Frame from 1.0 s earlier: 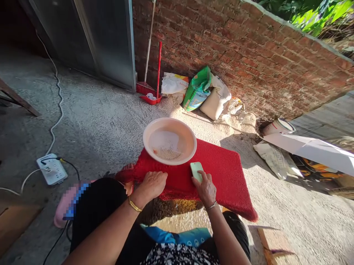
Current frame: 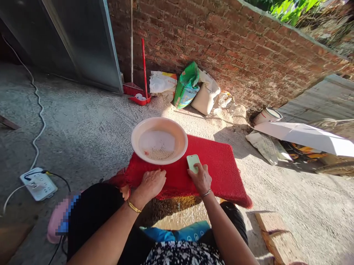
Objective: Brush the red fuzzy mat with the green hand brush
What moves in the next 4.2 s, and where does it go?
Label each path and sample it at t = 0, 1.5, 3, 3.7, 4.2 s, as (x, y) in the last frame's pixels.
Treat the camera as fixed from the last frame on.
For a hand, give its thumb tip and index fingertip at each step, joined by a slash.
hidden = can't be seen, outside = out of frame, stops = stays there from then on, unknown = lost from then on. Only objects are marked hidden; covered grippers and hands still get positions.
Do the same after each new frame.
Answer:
green hand brush: (194, 164) (239, 190) (237, 179) (241, 180) (225, 167)
left hand: (164, 177)/(162, 179) (165, 173)/(163, 175) (165, 174)/(163, 176) (173, 175)/(172, 173) (181, 178)/(182, 167)
right hand: (190, 169)/(195, 166) (234, 192)/(239, 191) (230, 181)/(236, 180) (235, 180)/(240, 180) (221, 170)/(225, 168)

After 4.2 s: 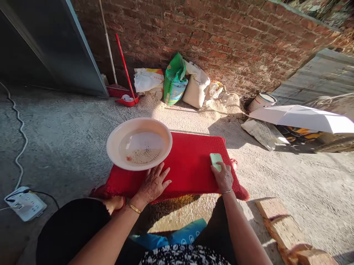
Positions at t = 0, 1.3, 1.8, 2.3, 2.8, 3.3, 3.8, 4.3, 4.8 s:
green hand brush: (217, 162) (188, 152) (197, 150) (224, 152) (179, 142) (199, 141) (206, 135) (206, 145) (238, 156)
right hand: (213, 166)/(217, 164) (185, 158)/(189, 154) (194, 155)/(197, 152) (219, 154)/(224, 153) (176, 148)/(180, 144) (196, 145)/(199, 143) (203, 139)/(207, 137) (203, 149)/(206, 147) (232, 157)/(236, 157)

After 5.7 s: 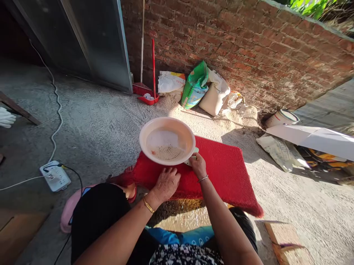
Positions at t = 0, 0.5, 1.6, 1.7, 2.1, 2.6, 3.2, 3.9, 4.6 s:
green hand brush: (193, 155) (202, 166) (207, 178) (209, 178) (203, 183) (200, 170) (230, 175) (246, 184) (244, 194)
left hand: (178, 178)/(178, 180) (167, 172)/(168, 173) (167, 172)/(168, 171) (168, 172)/(168, 171) (170, 173)/(169, 172) (171, 173)/(171, 174) (174, 174)/(174, 176) (177, 174)/(175, 176) (174, 173)/(173, 174)
right hand: (190, 157)/(190, 157) (204, 169)/(206, 166) (208, 180)/(210, 177) (210, 180)/(212, 178) (207, 185)/(208, 181) (202, 172)/(203, 171) (233, 178)/(234, 176) (246, 186)/(245, 184) (247, 193)/(247, 192)

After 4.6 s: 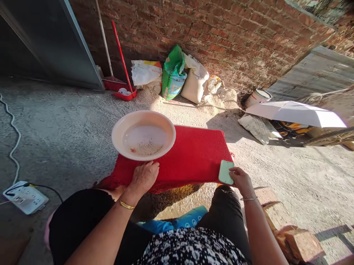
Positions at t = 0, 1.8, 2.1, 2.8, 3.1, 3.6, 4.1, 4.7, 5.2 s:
green hand brush: (226, 172) (199, 162) (207, 159) (198, 172) (241, 178) (199, 165) stops
left hand: (157, 167)/(157, 168) (187, 193)/(187, 192) (179, 182)/(178, 182) (175, 174)/(175, 174) (174, 172)/(174, 173) (171, 168)/(171, 160) stops
right hand: (228, 171)/(228, 170) (201, 165)/(202, 162) (209, 162)/(211, 160) (200, 173)/(200, 172) (244, 178)/(243, 177) (203, 166)/(202, 162) (207, 166)/(206, 161) (239, 178)/(241, 177) (206, 170)/(206, 168)

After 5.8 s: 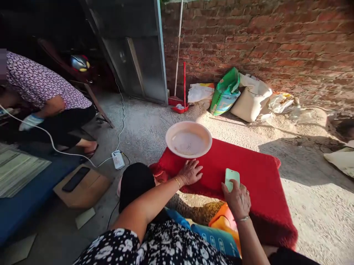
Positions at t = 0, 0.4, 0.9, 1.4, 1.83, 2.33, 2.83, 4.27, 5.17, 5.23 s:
green hand brush: (232, 181) (227, 173) (254, 182) (247, 179) (243, 180) (246, 182) (246, 182) (241, 169) (229, 160) (220, 156)
left hand: (202, 174)/(202, 167) (201, 173)/(203, 167) (201, 172)/(202, 167) (200, 170)/(202, 165) (199, 172)/(202, 167) (202, 175)/(201, 170) (207, 178)/(206, 172) (207, 179)/(212, 170) (200, 189)/(208, 173) (201, 189)/(208, 173)
right hand: (223, 184)/(231, 181) (220, 176)/(224, 171) (244, 183)/(251, 180) (242, 187)/(247, 181) (238, 185)/(242, 180) (237, 187)/(242, 181) (235, 187)/(243, 180) (237, 172)/(241, 168) (226, 163)/(230, 160) (217, 160)/(221, 157)

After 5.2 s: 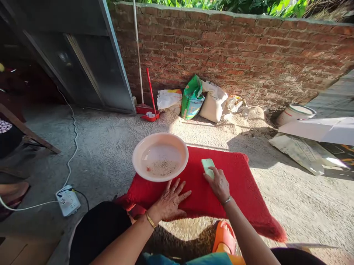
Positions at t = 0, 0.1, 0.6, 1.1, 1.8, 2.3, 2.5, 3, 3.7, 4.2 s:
green hand brush: (209, 169) (200, 166) (247, 171) (233, 161) (219, 150) (227, 166) (230, 173) (261, 188) (261, 209) (260, 197)
left hand: (186, 215)/(191, 192) (187, 215)/(191, 192) (187, 209)/(193, 190) (186, 207)/(192, 190) (186, 211)/(193, 191) (187, 209)/(193, 190) (186, 207)/(192, 190) (185, 205)/(192, 189) (187, 205)/(192, 189) (188, 209)/(192, 190)
right hand: (207, 174)/(210, 170) (198, 173)/(201, 167) (241, 173)/(247, 171) (229, 169)/(233, 164) (217, 155)/(220, 151) unknown

